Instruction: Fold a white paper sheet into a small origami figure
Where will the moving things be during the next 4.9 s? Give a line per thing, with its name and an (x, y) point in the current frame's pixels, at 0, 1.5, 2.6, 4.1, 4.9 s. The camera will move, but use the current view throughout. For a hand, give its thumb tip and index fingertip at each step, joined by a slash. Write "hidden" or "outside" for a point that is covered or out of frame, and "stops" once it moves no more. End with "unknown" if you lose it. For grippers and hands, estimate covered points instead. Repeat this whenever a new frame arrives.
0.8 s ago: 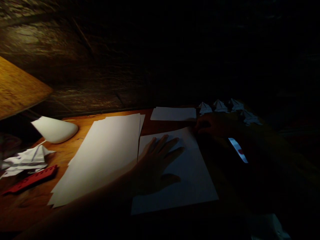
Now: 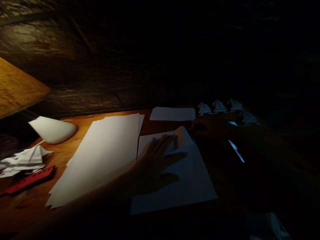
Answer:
left hand: (176, 177)/(186, 153) (177, 178)/(182, 149) (176, 181)/(187, 158) (168, 157)/(170, 137) (167, 185)/(167, 154)
right hand: (194, 134)/(191, 132) (193, 131)/(190, 132) (196, 128)/(195, 127) (193, 131)/(186, 131) (186, 130)/(179, 130)

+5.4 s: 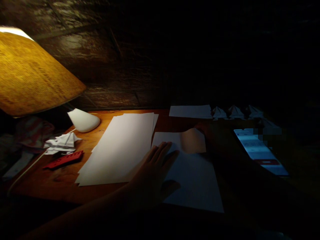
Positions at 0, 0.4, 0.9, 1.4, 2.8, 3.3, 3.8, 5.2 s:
white paper sheet: (185, 173) (185, 172) (185, 171) (182, 172) (182, 170) (182, 176) (184, 181) (182, 186)
red-handled knife: hidden (191, 126) (195, 128) (189, 125) (193, 117) (187, 134) hidden hidden
left hand: (176, 183)/(179, 154) (175, 182)/(179, 154) (175, 182)/(181, 155) (175, 154)/(176, 154) (163, 134)/(167, 130) (165, 137)/(171, 134) (174, 192)/(177, 156) (169, 190)/(173, 159)

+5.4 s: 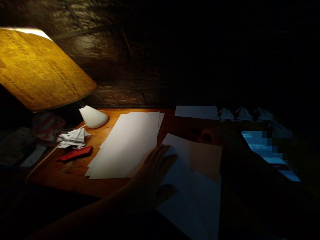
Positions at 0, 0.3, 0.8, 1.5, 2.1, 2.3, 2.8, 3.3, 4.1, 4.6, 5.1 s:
white paper sheet: (187, 185) (187, 187) (185, 186) (178, 177) stops
red-handled knife: (198, 139) (193, 135) (195, 134) (195, 134) (195, 133) (196, 133) hidden hidden hidden (197, 116) (196, 115)
white paper strip: (205, 160) (214, 178) (214, 178) (182, 114) (193, 110) (194, 110) (193, 112) stops
left hand: (173, 188)/(178, 158) (171, 186)/(176, 163) (178, 190)/(185, 165) (179, 120)/(177, 114) (187, 108)/(192, 101) (188, 107)/(190, 109) (180, 111)/(182, 110) (178, 117)/(182, 112) (180, 114)/(183, 112) (177, 105)/(178, 100) unknown
right hand: (195, 136)/(193, 131) (196, 140)/(200, 142) (195, 142)/(198, 141) unknown

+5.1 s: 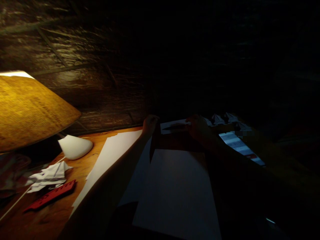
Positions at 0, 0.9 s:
right hand: (187, 127)/(186, 123) (199, 147)/(196, 143)

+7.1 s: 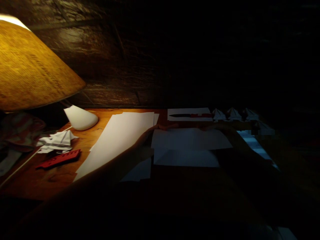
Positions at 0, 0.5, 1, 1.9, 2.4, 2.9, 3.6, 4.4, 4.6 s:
white paper sheet: (188, 147) (188, 136) (187, 142) (188, 147) (189, 149) (187, 144) (191, 147) (188, 148) (188, 148)

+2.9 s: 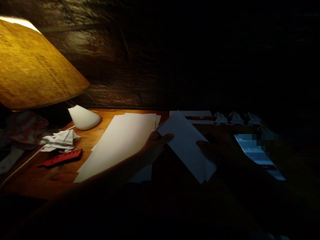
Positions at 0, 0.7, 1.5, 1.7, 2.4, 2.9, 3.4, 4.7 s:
white paper sheet: (188, 147) (192, 150) (189, 151) (189, 151) (189, 152) stops
left hand: (173, 133)/(173, 132) (183, 162)/(197, 157) (184, 162)/(194, 158) (183, 162)/(195, 158) (183, 161)/(193, 155) (183, 161)/(193, 154) (183, 161)/(193, 156) (184, 162)/(194, 157)
right hand: (198, 141)/(199, 142) (199, 143)/(194, 135) (196, 151)/(193, 137) (196, 153)/(193, 138) (195, 156)/(191, 138) stops

